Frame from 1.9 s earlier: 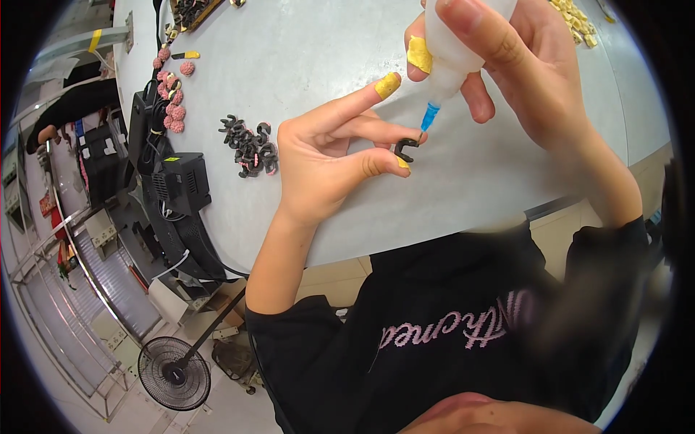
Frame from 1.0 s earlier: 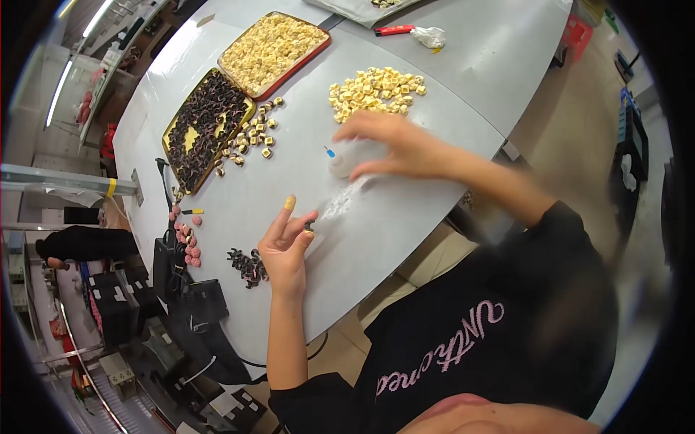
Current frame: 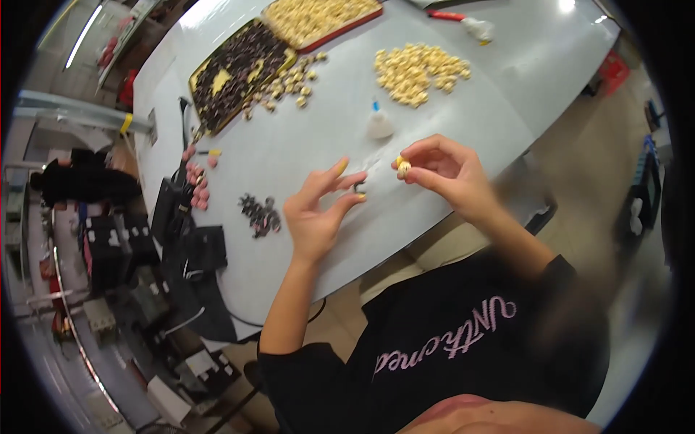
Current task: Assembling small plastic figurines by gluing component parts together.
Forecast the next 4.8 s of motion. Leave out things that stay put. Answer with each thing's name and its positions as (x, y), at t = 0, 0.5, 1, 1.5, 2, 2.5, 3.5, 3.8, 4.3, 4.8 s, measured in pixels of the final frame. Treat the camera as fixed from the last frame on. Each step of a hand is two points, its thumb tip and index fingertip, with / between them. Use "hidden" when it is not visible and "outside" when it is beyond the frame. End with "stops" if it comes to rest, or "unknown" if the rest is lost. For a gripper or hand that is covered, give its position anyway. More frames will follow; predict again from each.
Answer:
black C-shaped plastic piece: (357, 188) (358, 197) (360, 197) (364, 195) (368, 193) (366, 200) (361, 216) (352, 220) (337, 185) (344, 173)
cream figurine body: (404, 169) (367, 196) (367, 197) (379, 187) (374, 192) (370, 199) (361, 215) (355, 218) (342, 184) (348, 171)
left hand: (356, 197)/(341, 158) (359, 205)/(345, 168) (362, 206)/(349, 168) (369, 208)/(358, 175) (368, 214)/(355, 183) (363, 208)/(365, 189) (367, 218)/(357, 199) (360, 212)/(354, 198) (347, 197)/(337, 171) (344, 187)/(326, 154)
right hand: (413, 173)/(407, 153) (379, 196)/(367, 174) (375, 196)/(358, 171) (384, 190)/(365, 175) (376, 196)/(359, 175) (373, 204)/(364, 165) (367, 223)/(379, 173) (361, 218)/(375, 173) (353, 177)/(350, 160) (359, 169)/(352, 161)

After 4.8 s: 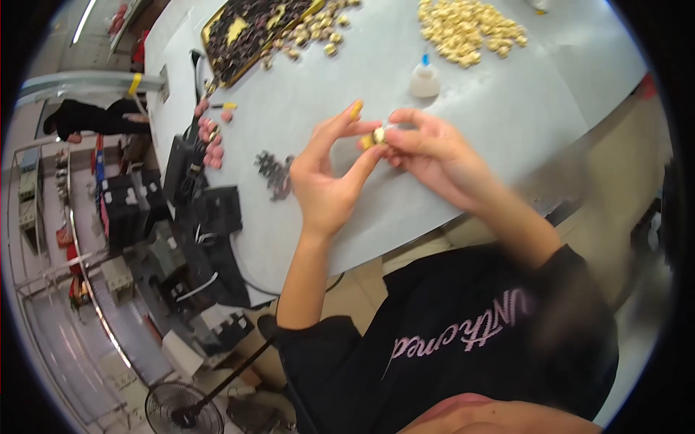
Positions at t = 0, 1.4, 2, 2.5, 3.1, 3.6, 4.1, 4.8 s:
left hand: (375, 154)/(356, 114) (372, 165)/(371, 135) (387, 157)/(389, 124) (391, 157)/(390, 126) (387, 153)/(389, 126) (388, 151)/(389, 125) (385, 154)/(387, 126) (372, 143)/(368, 116)
right hand: (394, 135)/(385, 124) (385, 159)/(380, 133) (404, 143)/(397, 125) (404, 138)/(399, 129) (404, 138)/(393, 129) (405, 139)/(395, 134) (404, 142)/(397, 138) (404, 145)/(399, 143)

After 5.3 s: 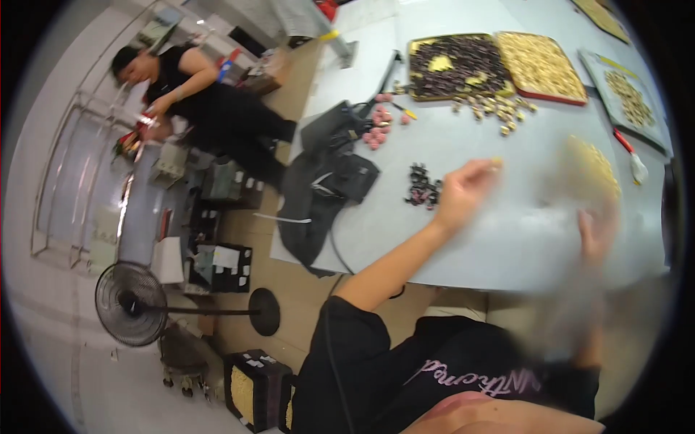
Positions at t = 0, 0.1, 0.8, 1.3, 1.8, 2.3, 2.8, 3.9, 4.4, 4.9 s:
glue bottle with blue nozzle: hidden hidden (541, 175) (532, 174) (533, 172) (535, 170) (534, 163) stops
black C-shaped plastic piece: hidden (482, 166) (470, 170) (482, 183) (467, 133) stops
cream figurine body: hidden (483, 165) (470, 170) (483, 183) (467, 132) stops
left hand: (489, 177)/(493, 161) (485, 171)/(489, 154) (460, 169)/(479, 158) (489, 192)/(486, 172) (455, 126)/(453, 114) (425, 182)/(425, 173) (435, 174)/(436, 166) (446, 167)/(447, 163) (445, 166)/(448, 161) (448, 175)/(455, 168)
right hand: (583, 212)/(599, 193) (570, 206)/(590, 180) (533, 189)/(535, 177) (526, 188)/(522, 159) (527, 187)/(525, 165) (529, 183)/(528, 158) (523, 180)/(525, 151) (526, 176)/(528, 152) (527, 177)/(530, 156) (525, 180)/(530, 161)

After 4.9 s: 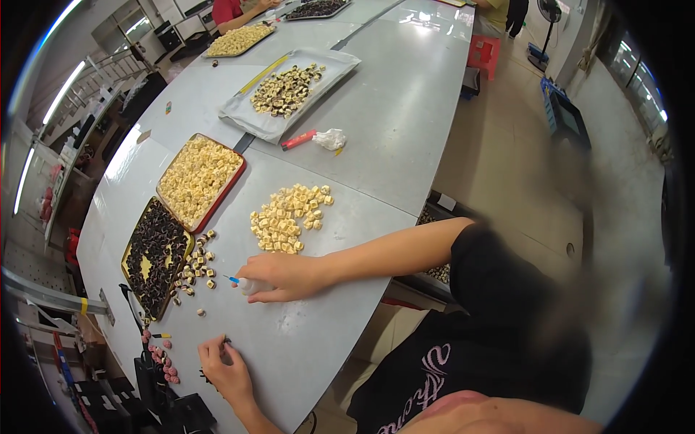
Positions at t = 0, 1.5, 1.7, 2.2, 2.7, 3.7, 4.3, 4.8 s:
glue bottle with blue nozzle: (249, 285) (234, 266) (234, 265) (244, 256) (250, 262) (254, 264) (255, 292) (258, 293)
black C-shaped plastic piece: hidden (243, 338) (249, 338) (260, 336) (273, 342) (286, 337) (290, 342) (292, 343)
left hand: (226, 350)/(223, 341) (246, 341)/(238, 333) (252, 341)/(244, 332) (262, 339)/(257, 334) (275, 344)/(270, 338) (288, 338)/(282, 332) (293, 345)/(287, 332) (296, 347)/(289, 332)
right hand: (257, 303)/(245, 285) (239, 267)/(233, 262) (236, 263)/(236, 262) (241, 242)/(236, 252) (242, 240)/(237, 264) (244, 246)/(241, 263) (248, 287)/(251, 289) (252, 292)/(254, 286)

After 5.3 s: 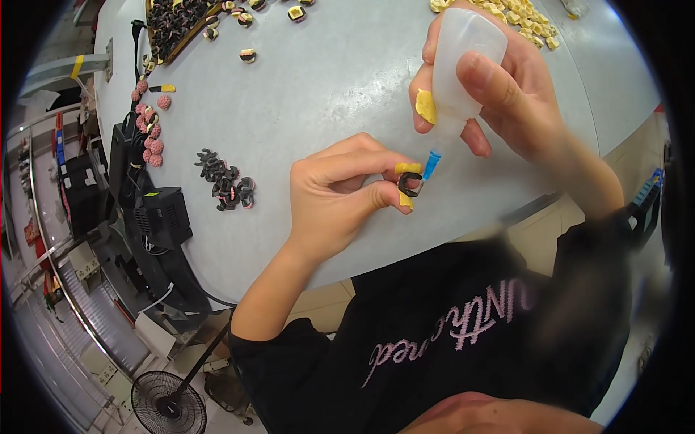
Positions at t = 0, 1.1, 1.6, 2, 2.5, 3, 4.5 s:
glue bottle with blue nozzle: (457, 69) (477, 57) (420, 62) (405, 51) stops
black C-shaped plastic piece: (407, 183) (408, 176) (386, 182) (387, 171) (368, 145) (374, 160) (385, 159)
left hand: (411, 195)/(415, 164) (411, 196)/(413, 159) (389, 201)/(392, 167) (392, 189)/(390, 157) (379, 163)/(374, 131) (381, 173)/(371, 137) (401, 175)/(395, 135)
right hand: (454, 67)/(449, 56) (469, 49)/(453, 34) (405, 89)/(399, 42) (446, 40)/(451, 13) (463, 5)/outside (409, 187)/(402, 155) (409, 151)/(401, 119)

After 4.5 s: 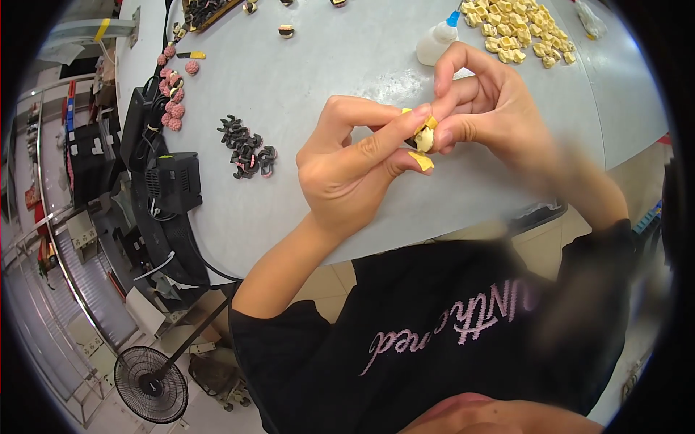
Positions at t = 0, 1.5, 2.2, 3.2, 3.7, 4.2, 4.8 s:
black C-shaped plastic piece: (414, 138) (399, 140) (408, 158) (450, 181) (454, 199) (435, 161) (431, 168)
cream figurine body: (425, 139) (411, 140) (418, 156) (445, 186) (449, 202) (440, 153) (440, 165)
left hand: (425, 157)/(428, 114) (430, 158)/(411, 119) (426, 152)/(408, 136) (422, 172)/(443, 164) (429, 181)/(449, 178) (435, 164)/(436, 128) (427, 158)/(447, 138)
right hand: (437, 133)/(432, 104) (442, 135)/(427, 83) (431, 184)/(415, 146) (450, 211)/(448, 157) (447, 212)/(459, 171) (451, 205)/(447, 141) (458, 194)/(446, 151)

